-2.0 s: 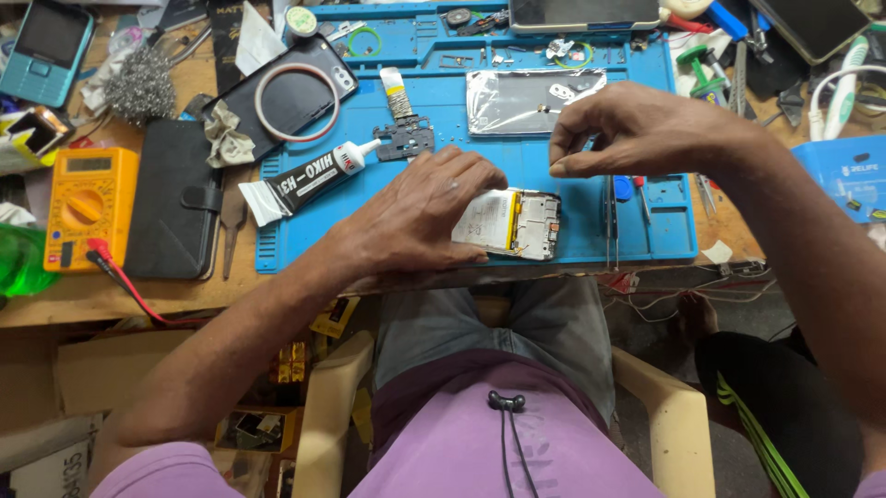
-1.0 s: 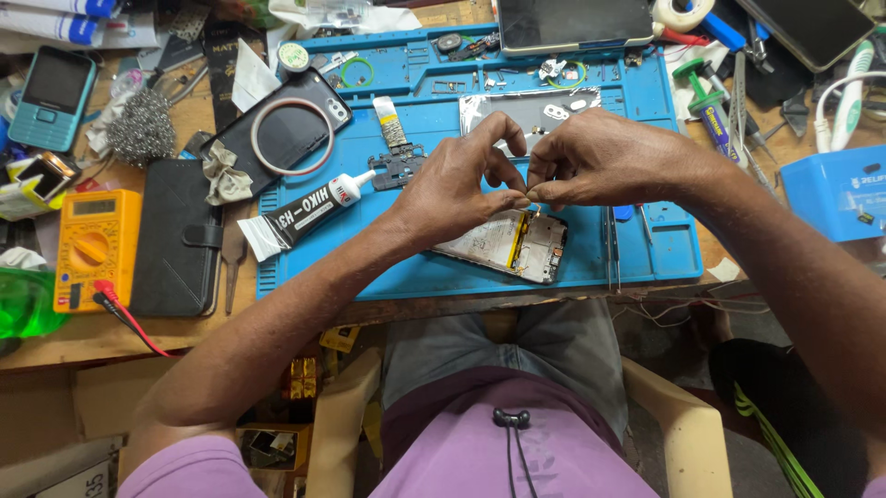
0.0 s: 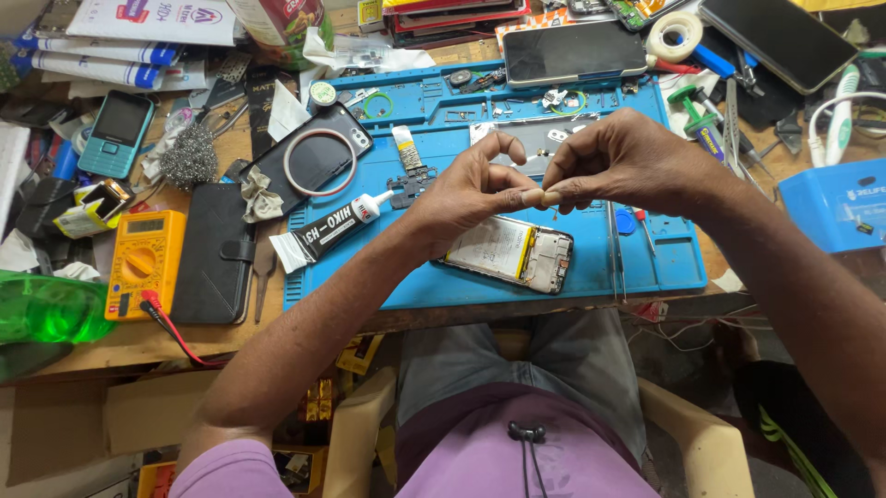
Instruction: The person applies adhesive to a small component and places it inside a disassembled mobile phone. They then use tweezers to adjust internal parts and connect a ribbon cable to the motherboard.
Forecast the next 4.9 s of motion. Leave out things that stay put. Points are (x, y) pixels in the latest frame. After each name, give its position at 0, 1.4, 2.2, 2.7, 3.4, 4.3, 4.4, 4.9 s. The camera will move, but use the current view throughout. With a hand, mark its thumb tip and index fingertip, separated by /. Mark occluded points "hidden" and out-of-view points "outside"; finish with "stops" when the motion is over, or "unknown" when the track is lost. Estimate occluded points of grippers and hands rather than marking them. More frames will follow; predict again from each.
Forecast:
curved metal tweezers: (616, 249) (610, 216) (679, 228) (623, 241) stops
tiny phone component: (544, 198) (537, 208) (530, 209) (531, 211) (531, 213) (531, 215) (531, 215) hidden
left hand: (534, 191)/(524, 162) (534, 204)/(530, 179) (525, 205)/(530, 186) (525, 204)/(528, 184) (524, 209)/(527, 188) (522, 216)/(521, 209) (523, 215)/(518, 211) (523, 220)/(518, 216)
right hand: (551, 199)/(545, 192) (599, 261)/(618, 227) (619, 221)/(626, 215) (568, 230)/(571, 217) (564, 230)/(567, 215) stops

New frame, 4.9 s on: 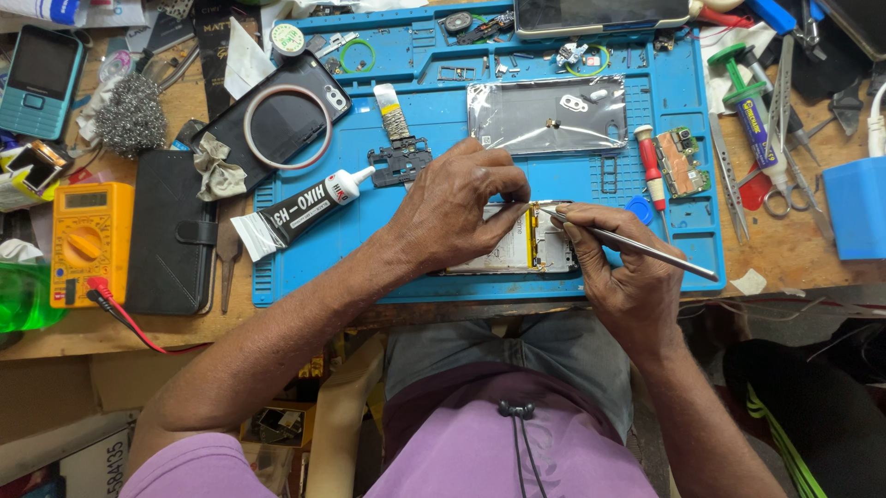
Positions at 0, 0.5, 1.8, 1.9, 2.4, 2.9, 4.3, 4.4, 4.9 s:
curved metal tweezers: (630, 245) (622, 247) (735, 233) (700, 232) (705, 192) (712, 145) stops
straight metal tweezers: (728, 176) (728, 176) (728, 176) (728, 176) (714, 156) (808, 203) (618, 260) (619, 261) (667, 241)
left hand: (522, 210)/(516, 206) (495, 213)/(525, 198) (519, 220)/(549, 187) (520, 226)/(542, 185) (514, 214)/(527, 175) (496, 211)/(508, 180) (500, 226)/(508, 193) (508, 235)/(516, 204) (472, 174)/(457, 178)
right hand: (564, 228)/(570, 210) (559, 227)/(570, 213) (714, 266)/(728, 213) (701, 274)/(707, 240) (733, 228)/(757, 159) (780, 274)/(815, 201) (572, 243)/(575, 224) (573, 247)/(578, 229) (617, 227)/(609, 213)

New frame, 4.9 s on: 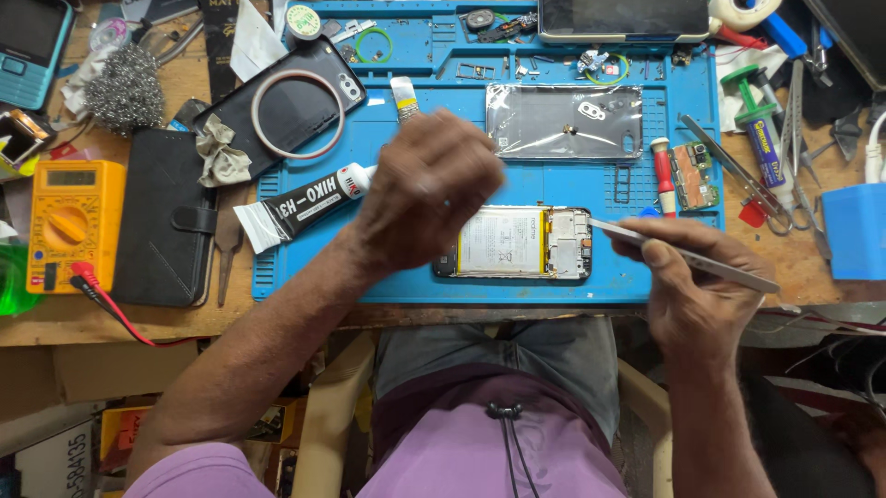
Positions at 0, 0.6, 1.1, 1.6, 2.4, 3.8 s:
straight metal tweezers: (682, 256) (621, 259) (618, 262) (619, 259) (617, 260) (609, 260)
left hand: (506, 180)/(490, 183) (517, 259)/(511, 204) (515, 257)/(512, 207) (511, 257)/(521, 209) (513, 255)/(536, 205) (527, 255)/(544, 205)
right hand: (641, 241)/(635, 227) (581, 241)/(586, 226) (579, 243)/(580, 229) stops

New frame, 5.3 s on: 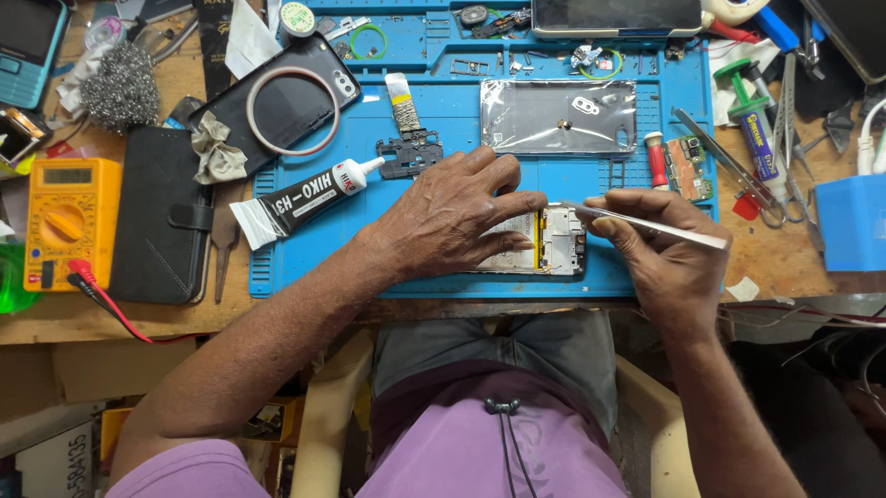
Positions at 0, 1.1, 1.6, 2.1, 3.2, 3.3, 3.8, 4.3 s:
disassembled phone with battery: (509, 239) (509, 242) (510, 242) (509, 242) (511, 242) (510, 243) (534, 257) (526, 250)
straight metal tweezers: (644, 224) (631, 205) (629, 205) (630, 210) (631, 211) (627, 212) (765, 267) hidden
copper-shielded phone motherboard: (688, 169) (688, 169) (688, 169) (688, 169) (688, 169) (688, 169) (688, 169) (716, 168)
left hand: (527, 252)/(542, 202) (526, 254)/(539, 204) (527, 254)/(540, 204) (526, 254)/(542, 205) (525, 254)/(540, 205) (529, 255)/(544, 202) (489, 109)/(480, 95) (497, 301)/(507, 204)
right hand: (601, 217)/(607, 197) (587, 209)/(591, 202) (586, 209)/(591, 202) (581, 214)/(592, 208) (585, 211)/(593, 206) (581, 214)/(591, 207) (738, 267)/(758, 241) (702, 201)/(733, 168)

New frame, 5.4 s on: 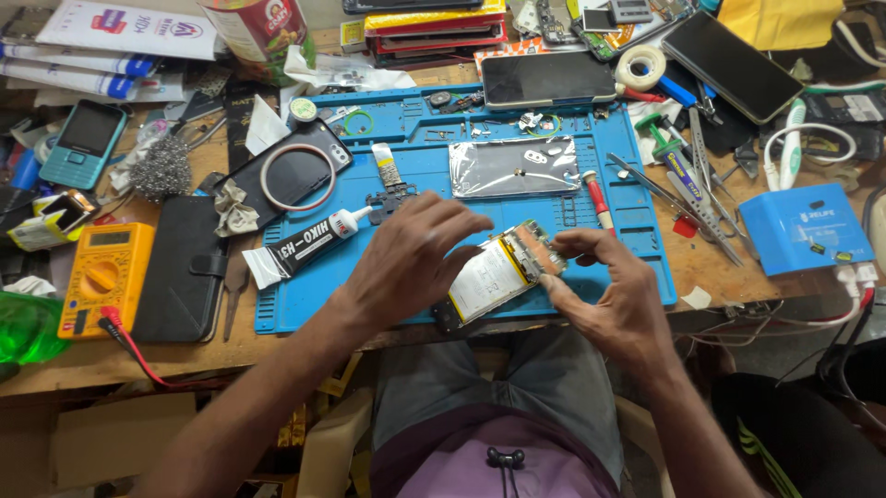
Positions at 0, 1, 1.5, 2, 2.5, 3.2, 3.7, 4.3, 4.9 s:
left hand: (476, 258)/(485, 228) (512, 239)/(512, 230) (510, 237)/(516, 229) (509, 237)/(515, 230) (511, 239)/(512, 235) (509, 239)/(511, 233) (511, 242)/(516, 233) (511, 246)/(517, 222) (519, 298)/(511, 229)
right hand: (548, 283)/(562, 240) (542, 281)/(560, 258) (544, 279)/(548, 262) (540, 279)/(546, 264) (540, 283)/(544, 265) (544, 282)/(545, 265) stops

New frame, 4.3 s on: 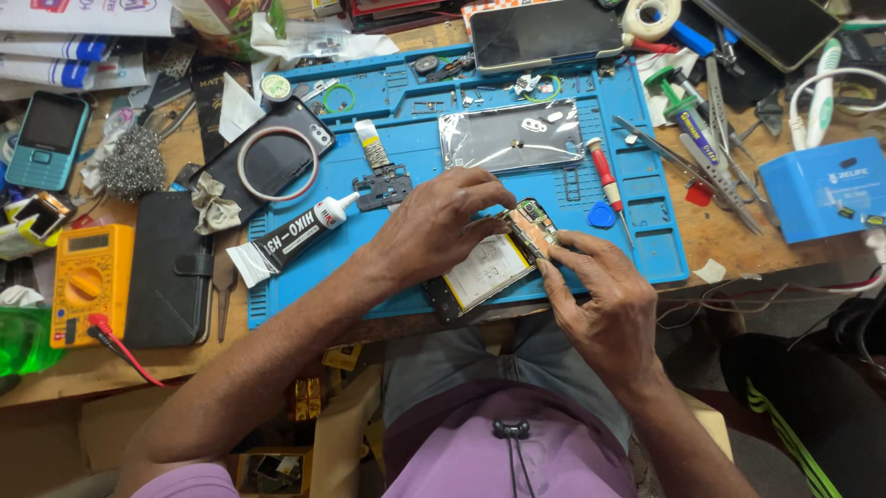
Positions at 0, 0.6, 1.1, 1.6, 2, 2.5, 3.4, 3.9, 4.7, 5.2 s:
left hand: (507, 230)/(512, 203) (517, 287)/(507, 211) (503, 259)/(509, 205) (500, 297)/(527, 239) (508, 315)/(530, 252) (524, 331)/(535, 274) (532, 298)/(545, 257) (504, 299)/(530, 260) (496, 263)/(510, 230) (489, 265)/(508, 244)

